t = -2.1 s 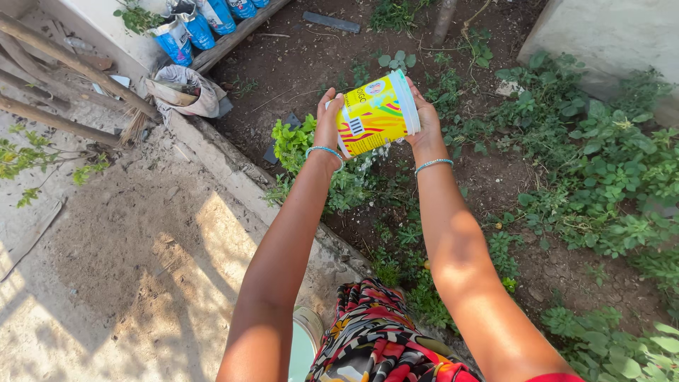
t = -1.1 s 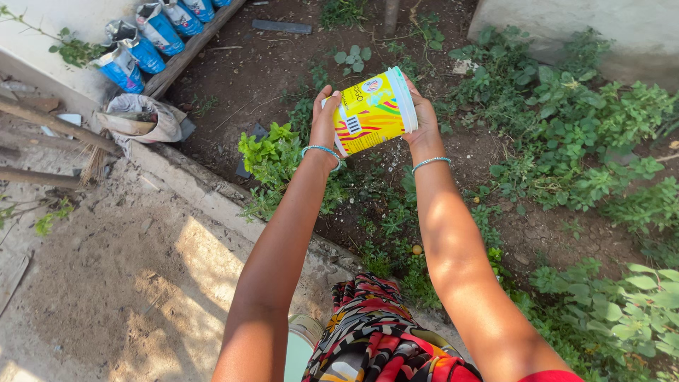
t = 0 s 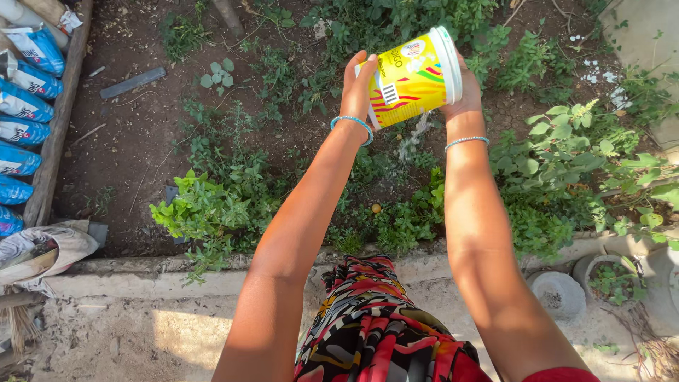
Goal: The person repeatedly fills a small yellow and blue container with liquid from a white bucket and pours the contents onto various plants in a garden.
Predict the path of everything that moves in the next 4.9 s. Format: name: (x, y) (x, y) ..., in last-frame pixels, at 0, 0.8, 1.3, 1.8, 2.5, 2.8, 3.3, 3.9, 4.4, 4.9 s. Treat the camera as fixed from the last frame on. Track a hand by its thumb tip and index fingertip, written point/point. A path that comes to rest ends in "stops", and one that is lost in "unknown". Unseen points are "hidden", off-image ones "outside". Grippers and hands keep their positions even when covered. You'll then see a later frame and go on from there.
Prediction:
small yellow paint tub: (412, 80) (368, 85) (370, 84) (384, 78) (452, 109) (493, 129) (576, 156) (500, 138) (424, 154) (451, 160)
left hand: (370, 61)/(362, 55) (325, 69)/(317, 62) (323, 75)/(320, 70) (331, 69)/(329, 62) (421, 76)/(412, 67) (480, 90)/(465, 78) (577, 122)/(555, 102) (472, 108)/(460, 100) (403, 135)/(388, 119) (446, 154)/(427, 119)
right hand: (457, 53)/(444, 39) (401, 57)/(389, 50) (409, 52)/(403, 32) (426, 44)/(421, 28) (494, 99)/(481, 89) (531, 120)/(520, 107) (611, 159)/(599, 141) (492, 155)/(482, 153) (448, 164)/(439, 159) (451, 140)/(427, 130)

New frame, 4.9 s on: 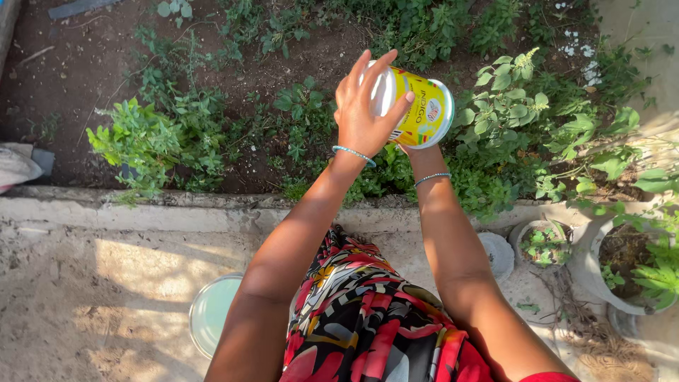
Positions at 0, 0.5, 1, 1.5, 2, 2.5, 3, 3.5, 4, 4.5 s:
small yellow paint tub: (414, 108) (280, 163) (211, 255) (256, 280) (274, 269) (261, 261) (211, 276) (320, 209) (502, 189) (595, 131)
left hand: (410, 101)/(391, 59) (247, 168)/(229, 167) (189, 293)/(185, 290) (240, 307)/(237, 315) (249, 303)/(236, 315) (258, 317)/(249, 328) (194, 305)/(207, 292) (257, 213)/(326, 190) (451, 172)/(502, 177) (547, 92)/(588, 108)
right hand: (425, 87)/(401, 74) (334, 117)/(327, 116) (226, 240)/(231, 238) (263, 259)/(275, 267) (274, 253)/(283, 259) (269, 268)/(272, 258) (239, 272)/(233, 262) (357, 241)/(357, 225) (654, 220)/(628, 187) outside

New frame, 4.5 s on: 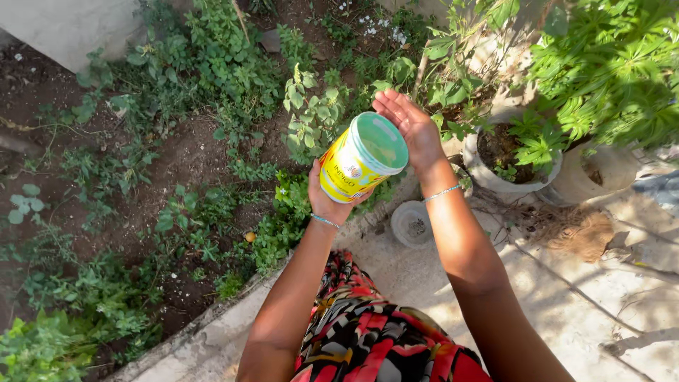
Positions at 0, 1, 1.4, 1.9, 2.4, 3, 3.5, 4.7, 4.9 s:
small yellow paint tub: (362, 159) (339, 114) (354, 87) (358, 80) (361, 83) (362, 83) (359, 84) (355, 86) (354, 87)
left hand: (315, 159)/(348, 148) (294, 109)/(319, 105) (307, 88)/(332, 82) (313, 82)/(333, 78) (314, 87)/(337, 81) (315, 84)/(336, 81) (313, 83)/(334, 79) (310, 85)/(330, 83) (309, 87)/(330, 85)
right hand: (407, 97)/(388, 92) (367, 83)/(359, 69) (367, 52)/(356, 39) (366, 49)/(355, 36) (370, 49)/(358, 38) (369, 51)/(360, 40) (367, 51)/(358, 41) (365, 53)/(352, 43) (364, 54)/(351, 47)

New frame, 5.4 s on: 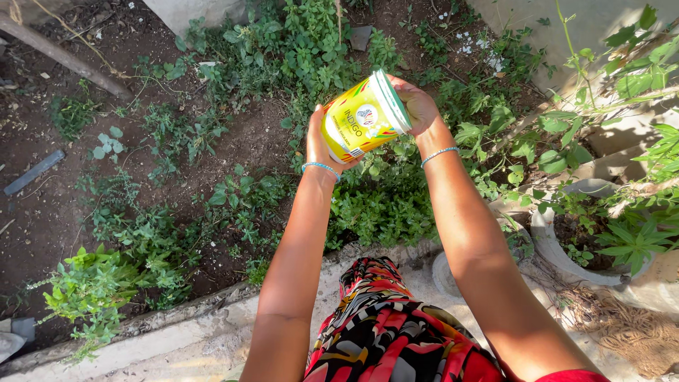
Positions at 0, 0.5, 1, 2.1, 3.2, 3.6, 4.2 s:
small yellow paint tub: (365, 117) (359, 121) (344, 125) (328, 129) stops
left hand: (317, 105)/(346, 109) (312, 111)/(340, 114) (297, 120)/(320, 119) (280, 131)/(306, 127) stops
right hand: (389, 88)/(378, 74) (383, 88)/(370, 79) (361, 91)/(349, 82) (336, 91)/(323, 85) stops

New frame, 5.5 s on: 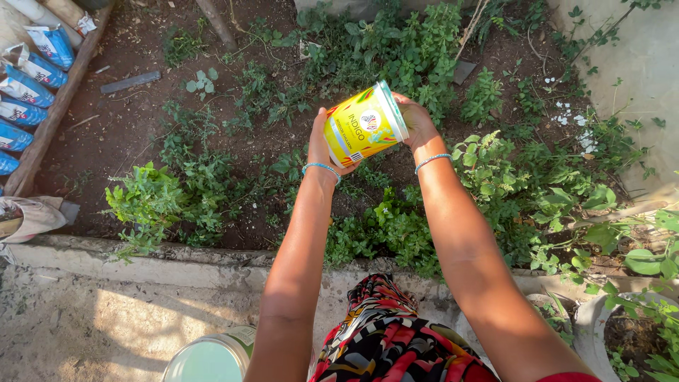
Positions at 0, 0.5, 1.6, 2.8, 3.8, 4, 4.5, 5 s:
small yellow paint tub: (365, 125) (365, 127) (367, 129) (370, 131) (436, 131) (473, 135) (550, 153) (576, 158)
left hand: (320, 107)/(346, 118) (322, 109)/(348, 120) (324, 108)/(347, 116) (329, 105)/(347, 112) (406, 99)/(418, 108) (446, 102)/(456, 113) (530, 113)/(530, 126) (562, 118)/(534, 127)
right hand: (388, 98)/(380, 90) (382, 108)/(375, 97) (387, 109)/(381, 96) (391, 112)/(384, 102) (472, 126)/(459, 119) (506, 137)/(497, 128) (573, 167)/(563, 161) (595, 179)/(584, 175)

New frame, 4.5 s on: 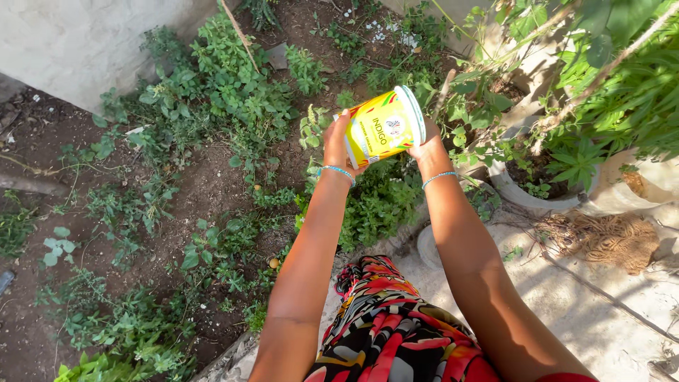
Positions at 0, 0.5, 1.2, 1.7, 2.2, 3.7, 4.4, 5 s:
small yellow paint tub: (384, 126) (405, 111) (396, 102) (387, 103) (335, 161) outside outside outside
left hand: (344, 110)/(353, 113) (369, 94)/(359, 105) (365, 88)/(346, 99) (367, 93)/(330, 95) (307, 163)/(289, 169) outside outside outside
right hand: (411, 107)/(401, 107) (432, 101)/(423, 102) (423, 84)/(409, 83) (408, 90)/(392, 85) (382, 111)/(373, 113) outside outside outside

